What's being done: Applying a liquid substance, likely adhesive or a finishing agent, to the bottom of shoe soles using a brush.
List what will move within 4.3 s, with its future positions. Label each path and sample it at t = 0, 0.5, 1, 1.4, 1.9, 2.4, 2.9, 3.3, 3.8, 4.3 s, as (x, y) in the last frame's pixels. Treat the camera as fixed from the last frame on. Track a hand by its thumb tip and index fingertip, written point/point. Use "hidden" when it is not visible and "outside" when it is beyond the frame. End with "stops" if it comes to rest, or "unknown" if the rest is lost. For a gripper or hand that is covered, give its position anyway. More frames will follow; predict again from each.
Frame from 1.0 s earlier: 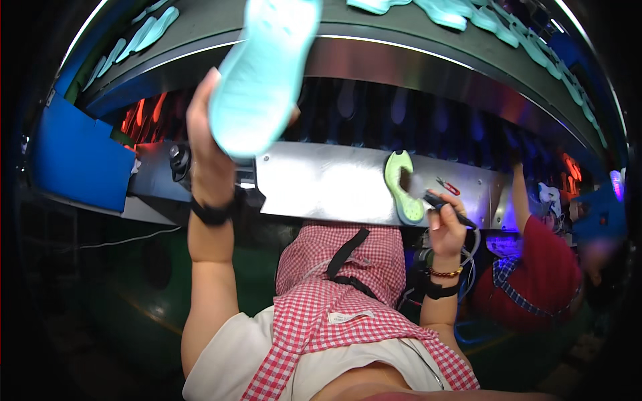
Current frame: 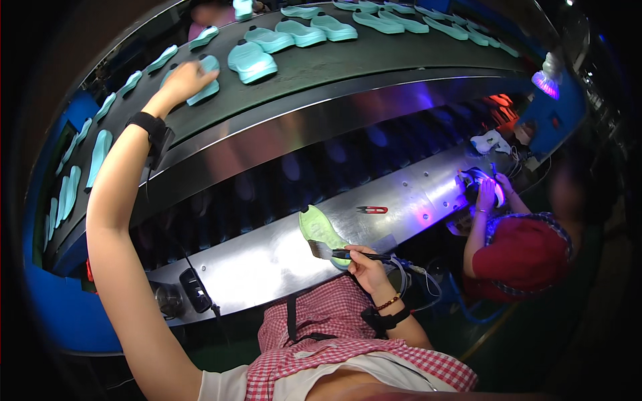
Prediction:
turquoise shoe sole: (204, 80) (220, 67) hidden hidden hidden hidden hidden hidden hidden hidden
turquoise shoe sole: (253, 63) (253, 63) (253, 63) (253, 63) (231, 74) (175, 171) (296, 261) (301, 272) (278, 268) (284, 266)
black-handled glue brush with tube: (348, 255) (353, 257) (355, 258) (361, 257) (354, 257) (355, 252) (345, 252) (324, 250) (329, 291) (318, 274)
left hand: (224, 81)/(204, 79) (235, 67)/(243, 32) (291, 48)/(300, 34) (208, 61)/(201, 54) (222, 74)/(224, 71) (150, 214)/(155, 202) (261, 256)/(295, 248) (268, 264)/(304, 251) (244, 261)/(278, 248) (243, 260)/(279, 243)
right hand: (354, 253)/(348, 248) (358, 257)/(352, 252) (360, 259)/(354, 254) (367, 256)/(361, 251) (355, 259)/(350, 251) (353, 255)/(352, 248) (348, 254)/(344, 246) (321, 253)/(318, 243) (322, 304)/(315, 296) (310, 283)/(304, 272)

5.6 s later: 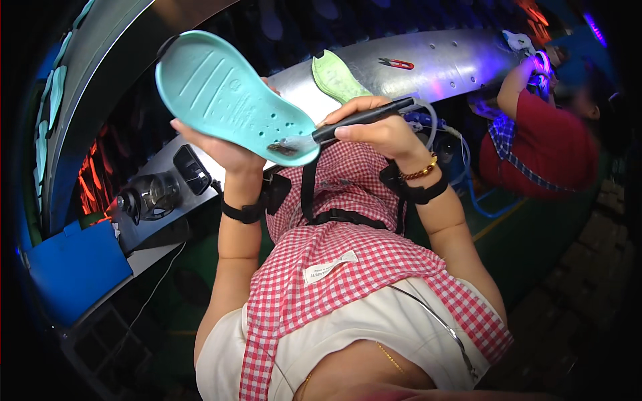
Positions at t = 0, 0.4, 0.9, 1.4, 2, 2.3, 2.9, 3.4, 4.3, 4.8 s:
turquoise shoe sole: (233, 100) (297, 83) (316, 125) (288, 135) (268, 134) (253, 133) (223, 131) (227, 106) (279, 101) (294, 141)
black-handled glue brush with tube: (343, 126) (341, 135) (360, 160) (365, 165) (333, 137) (330, 176) (320, 166) (312, 164) (315, 158) (344, 154)
left hand: (164, 139)/(218, 63) (250, 114)/(279, 97) (278, 123)/(303, 126) (227, 132)/(261, 134) (210, 125)/(270, 94) (197, 138)/(242, 98) (161, 153)/(202, 96) (195, 140)/(234, 98) (220, 106)/(260, 97) (263, 129)/(288, 132)
right hand: (342, 151)/(330, 139) (334, 158)/(322, 145) (352, 173)/(335, 166) (362, 169)/(349, 162) (328, 148)/(320, 132) (321, 175)/(311, 167) (323, 172)/(308, 159) (304, 164)/(295, 151) (317, 171)/(300, 161) (349, 167)/(328, 165)

